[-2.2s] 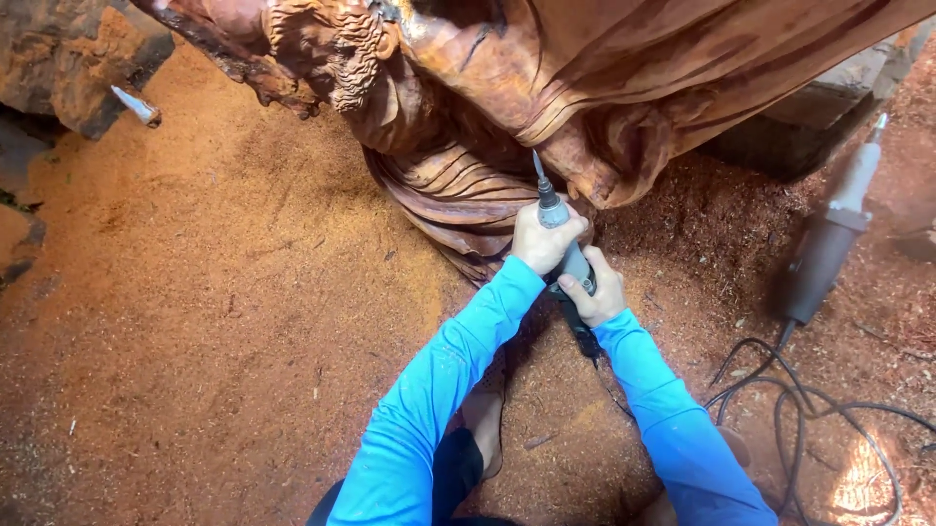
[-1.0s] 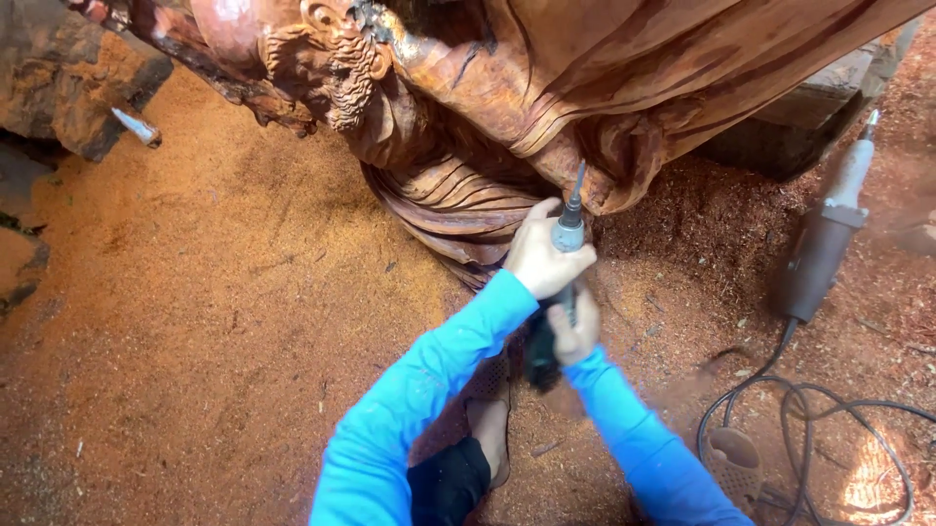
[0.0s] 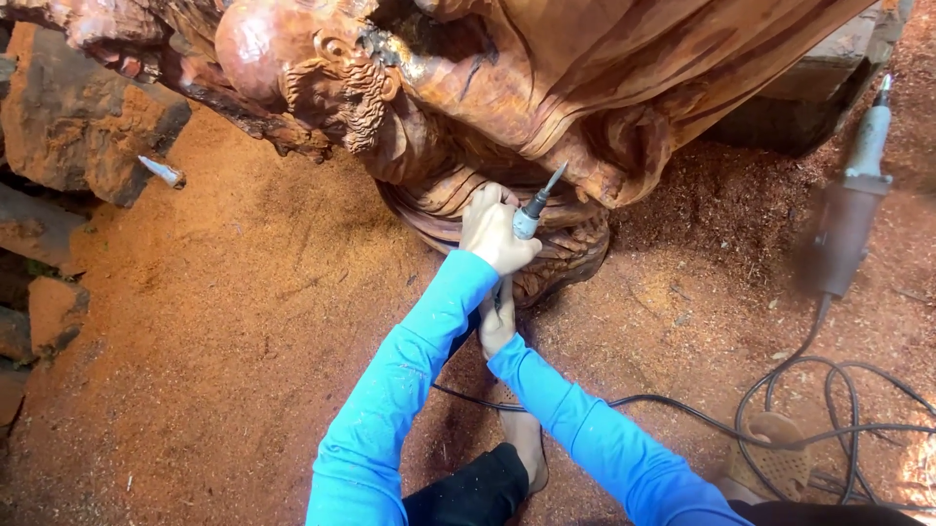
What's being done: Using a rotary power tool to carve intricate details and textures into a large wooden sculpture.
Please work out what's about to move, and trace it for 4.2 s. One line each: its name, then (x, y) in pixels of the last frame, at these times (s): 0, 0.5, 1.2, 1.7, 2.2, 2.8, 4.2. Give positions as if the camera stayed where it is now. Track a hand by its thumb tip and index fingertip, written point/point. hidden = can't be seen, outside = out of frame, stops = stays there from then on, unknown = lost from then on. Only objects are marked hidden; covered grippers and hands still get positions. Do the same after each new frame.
grey and teal die grinder: (493, 275) (501, 278) (574, 327) (805, 288) (798, 207) (817, 181) (823, 194)
left hand: (532, 247)/(518, 224) (539, 248)/(522, 226) (573, 229)/(566, 241) (714, 190)/(719, 179) (687, 147)/(692, 145) (696, 129)/(701, 114) (702, 151)/(720, 132)
right hand: (487, 284)/(509, 264) (491, 290)/(509, 264) (562, 359)/(563, 284) (804, 331)/(766, 222) (803, 254)/(743, 159) (833, 230)/(753, 136) (838, 241)/(751, 152)

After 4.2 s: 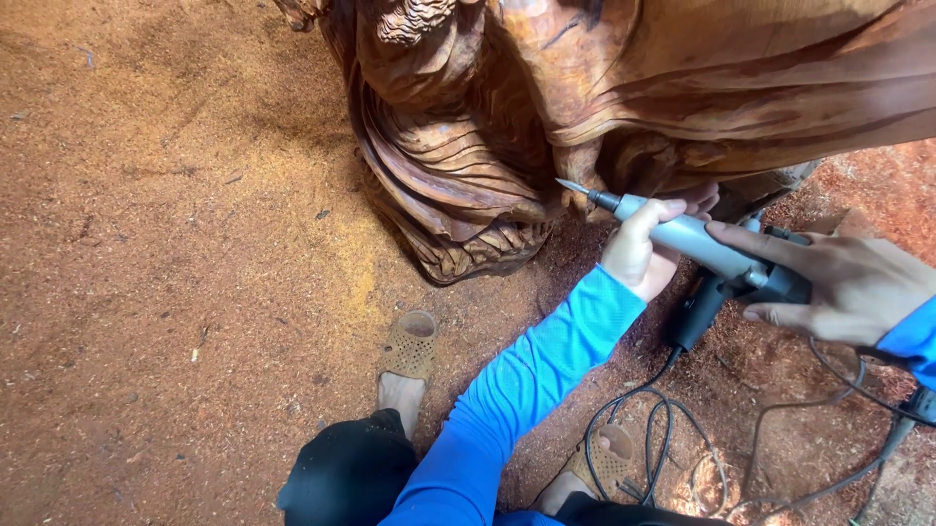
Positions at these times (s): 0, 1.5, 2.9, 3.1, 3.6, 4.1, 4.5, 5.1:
grey and teal die grinder: (758, 273) (747, 260) (735, 245) (736, 247) (706, 301) (695, 311) stops
left hand: (684, 202)/(702, 192) (680, 204)/(688, 207) (689, 196)/(691, 193) (685, 199)/(710, 187) (661, 228)/(668, 232) (660, 213)/(664, 216) (655, 220)/(659, 225) (653, 224)/(658, 233)
right hand: (753, 313)/(719, 219) (752, 303)/(714, 219) (743, 289)/(729, 206) (741, 292)/(722, 209) (711, 351)/(693, 258) (689, 352)/(683, 256) stops

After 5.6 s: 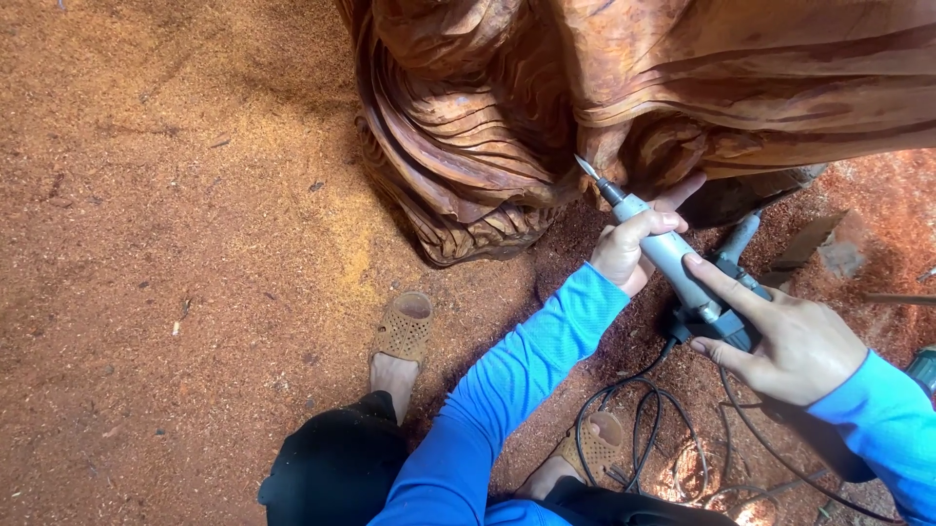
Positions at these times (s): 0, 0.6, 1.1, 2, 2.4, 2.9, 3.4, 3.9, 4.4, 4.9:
grey and teal die grinder: (708, 307) (708, 306) (759, 282) (738, 289) (738, 290) (761, 260) (754, 267) (742, 269) (663, 342) (608, 370)
left hand: (673, 221)/(677, 227) (673, 221)/(690, 208) (710, 191)/(707, 187) (693, 213)/(706, 194) (690, 214)/(707, 192) (712, 186)/(690, 193) (702, 199)/(703, 190) (690, 206)/(698, 188) (649, 220)/(660, 197) (576, 273)/(581, 266)
right hand: (702, 347)/(694, 255) (711, 345)/(693, 257) (750, 325)/(732, 232) (738, 333)/(714, 245) (734, 332)/(708, 245) (761, 311)/(739, 219) (755, 314)/(726, 229) (744, 314)/(716, 234) (646, 369)/(661, 281) (604, 435)/(625, 334)

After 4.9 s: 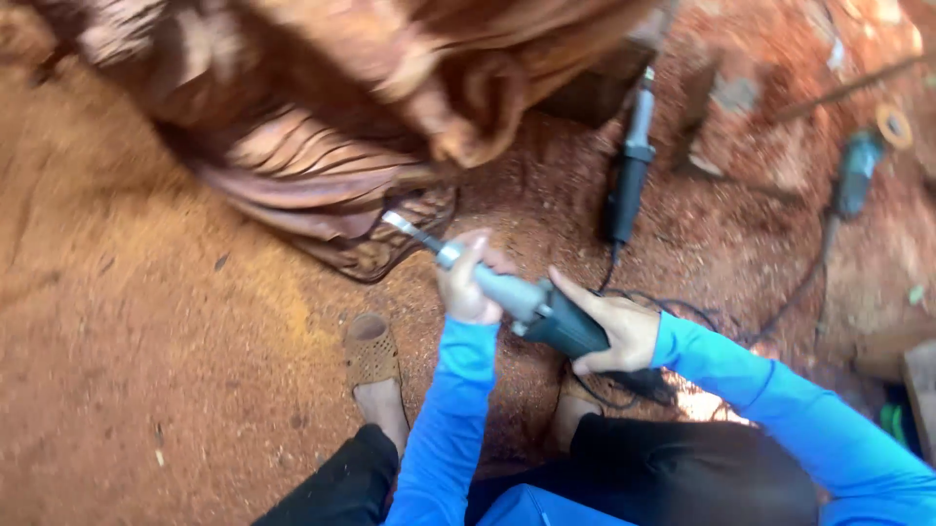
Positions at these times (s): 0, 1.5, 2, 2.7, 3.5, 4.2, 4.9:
grey and teal die grinder: (548, 314) (625, 333) (787, 175) (785, 90) (750, 139) stops
grey and black die grinder: (633, 165) (633, 165) (633, 165) (633, 165) (639, 153) (568, 316) (551, 289)
left hand: (482, 238)/(487, 228) (599, 255)/(590, 239) (617, 321)/(612, 325) (596, 326)/(587, 309) (587, 321)/(579, 315) (560, 247)/(555, 225) (490, 226)/(493, 211)
right hand: (573, 373)/(553, 272) (609, 382)/(610, 317) (735, 214)/(775, 204) (731, 136)/(766, 131) (623, 171)/(656, 152) (586, 358)/(575, 283) (607, 352)/(593, 293)

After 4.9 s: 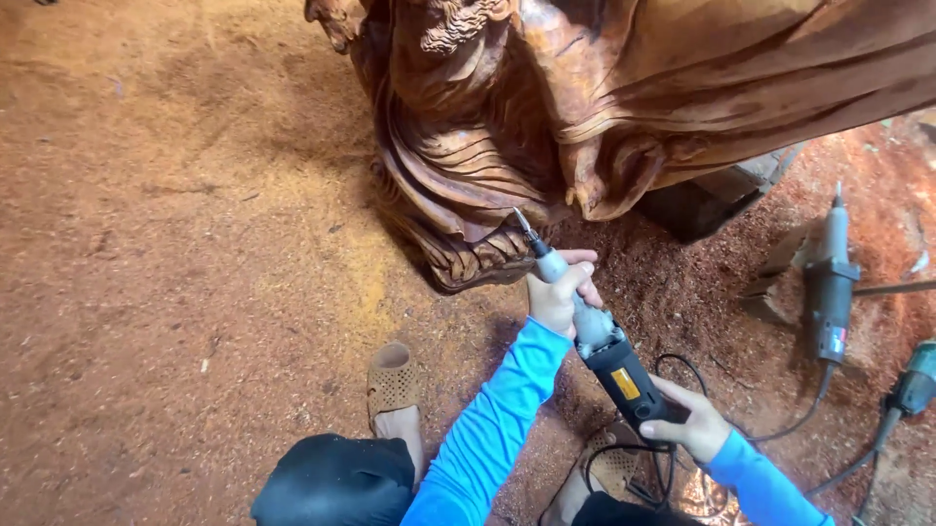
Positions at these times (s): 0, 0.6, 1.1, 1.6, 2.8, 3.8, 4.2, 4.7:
grey and black die grinder: (607, 354) (673, 313) (745, 238) (749, 224) (747, 236) (734, 269) stops
left hand: (589, 266)/(594, 256) (654, 235)/(644, 234) (703, 185)/(711, 175) (700, 172)/(703, 177) (690, 191)/(714, 183) (687, 203)/(691, 195) (690, 196)/(685, 194) (682, 208)/(689, 192)
right hand: (641, 433)/(641, 377) (662, 349)/(660, 258) (739, 281)/(737, 198) (750, 267)/(740, 186) (761, 274)/(735, 200) (735, 303)/(725, 226) (737, 303)/(725, 221) (735, 307)/(721, 230)

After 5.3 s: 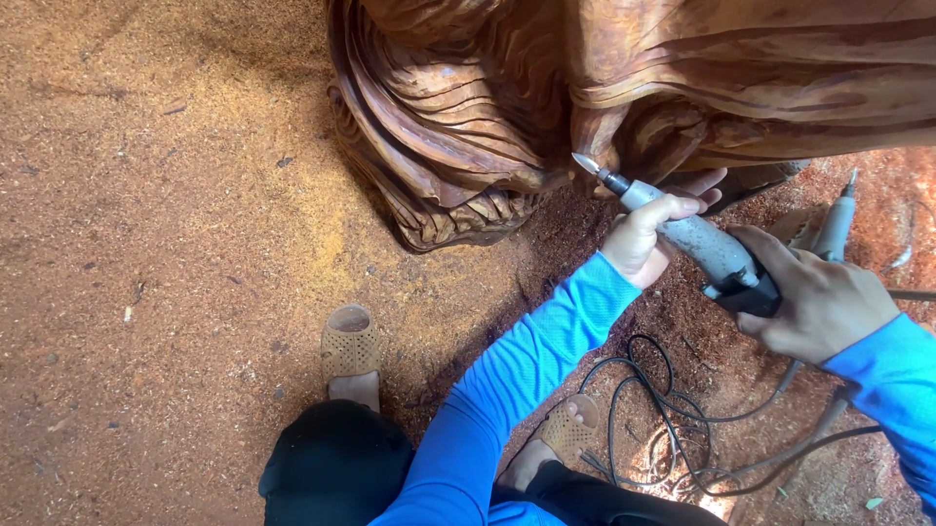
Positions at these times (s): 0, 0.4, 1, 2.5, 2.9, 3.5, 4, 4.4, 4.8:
grey and black die grinder: (737, 275) (755, 270) (769, 239) (726, 298) (711, 304) (709, 312) (700, 314) stops
left hand: (697, 206)/(702, 207) (718, 203)/(725, 195) (735, 172)/(726, 171) (688, 208)/(694, 213) (686, 203)/(681, 207) (684, 215)/(671, 225) (677, 205)/(666, 214) (678, 212)/(662, 221) (674, 215)/(658, 226)
right hand: (743, 321)/(738, 229) (754, 313)/(754, 220) (759, 285)/(764, 189) (732, 342)/(723, 241) (712, 348)/(708, 246) (714, 358)/(707, 252) (703, 363)/(698, 254) stops

